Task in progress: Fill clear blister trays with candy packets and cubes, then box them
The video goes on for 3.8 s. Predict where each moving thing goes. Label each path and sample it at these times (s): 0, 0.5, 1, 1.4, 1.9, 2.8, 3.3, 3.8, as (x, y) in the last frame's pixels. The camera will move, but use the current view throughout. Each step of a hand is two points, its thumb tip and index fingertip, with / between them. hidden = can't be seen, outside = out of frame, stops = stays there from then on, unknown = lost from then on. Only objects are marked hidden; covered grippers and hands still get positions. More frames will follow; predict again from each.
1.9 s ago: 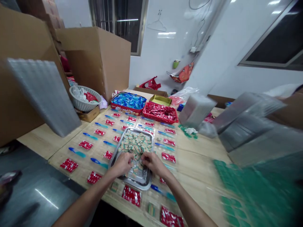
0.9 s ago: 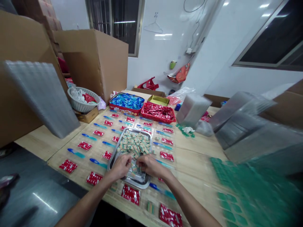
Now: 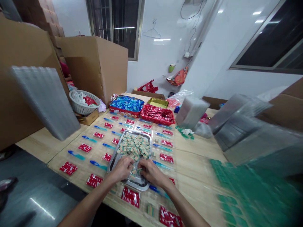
stack of green and beige cubes: (134, 170) (134, 168) (132, 166) (134, 166) (135, 165) (135, 164) (135, 164) (134, 160)
left hand: (128, 166)/(133, 166) (128, 163)/(131, 165) (125, 161)/(128, 163) (129, 167)/(134, 165) (129, 166)/(134, 165) (130, 168)/(136, 162) (130, 168)/(136, 161) (129, 167)/(136, 154)
right hand: (144, 172)/(140, 172) (144, 170)/(140, 169) (141, 169)/(138, 167) (140, 168)/(137, 166) (140, 169)/(136, 166) (140, 170)/(136, 165) (140, 168)/(136, 166) (138, 167)/(131, 165)

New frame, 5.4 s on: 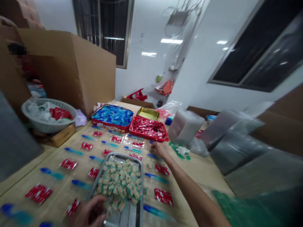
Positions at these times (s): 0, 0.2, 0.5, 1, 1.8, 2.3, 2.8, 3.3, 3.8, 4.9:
left hand: (106, 213)/(108, 203) (99, 214)/(103, 208) (95, 209)/(103, 203) (94, 213)/(102, 211) outside outside outside outside outside outside
right hand: (155, 149)/(153, 149) (154, 148)/(152, 149) (142, 170)/(140, 171) outside outside outside outside outside outside outside

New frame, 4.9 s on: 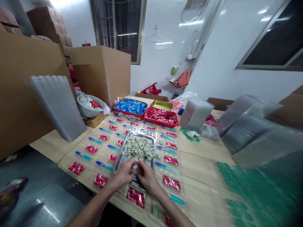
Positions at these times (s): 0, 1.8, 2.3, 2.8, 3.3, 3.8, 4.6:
stack of green and beige cubes: (135, 168) (147, 123) (144, 124) stops
right hand: (140, 176)/(134, 167) (145, 123)/(145, 123) (144, 125)/(143, 125) (144, 125)/(143, 125) (139, 136)/(137, 135) (131, 154)/(130, 152) (138, 155)/(135, 155)

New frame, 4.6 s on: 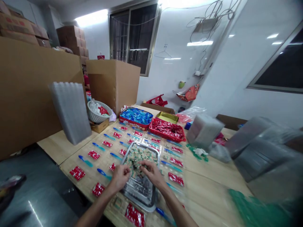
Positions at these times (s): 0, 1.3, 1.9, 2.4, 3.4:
left hand: (128, 174)/(131, 175) (131, 191)/(138, 181) (132, 193)/(139, 181) (130, 190)/(138, 184) (132, 193)/(141, 178)
right hand: (141, 167)/(138, 167) (140, 193)/(136, 186) (142, 195)/(137, 191) (143, 195)/(138, 191) (142, 194)/(134, 191)

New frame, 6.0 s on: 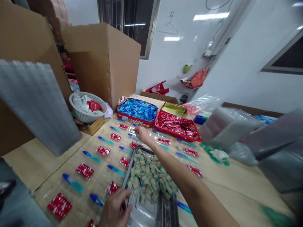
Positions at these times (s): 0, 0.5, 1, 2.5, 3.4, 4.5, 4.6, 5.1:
right hand: (137, 133)/(134, 132) (140, 197)/(130, 189) (158, 219)/(148, 215) outside (143, 223)/(140, 222) (140, 224)/(135, 223) outside/(134, 223) outside/(136, 223)

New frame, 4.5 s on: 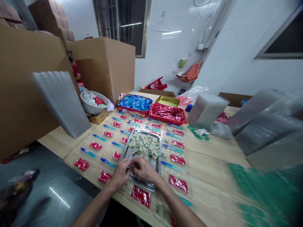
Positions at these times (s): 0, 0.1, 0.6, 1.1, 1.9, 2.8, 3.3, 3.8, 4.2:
stack of green and beige cubes: (131, 166) (131, 167) (131, 166) (132, 168) (132, 167) (126, 124) (124, 126) stops
right hand: (135, 168)/(131, 168) (135, 171)/(131, 168) (137, 171)/(132, 168) (136, 172)/(130, 169) (138, 171)/(132, 169) (127, 126)/(127, 127) (127, 127)/(125, 127) (127, 127)/(126, 128) (139, 142)/(137, 142)

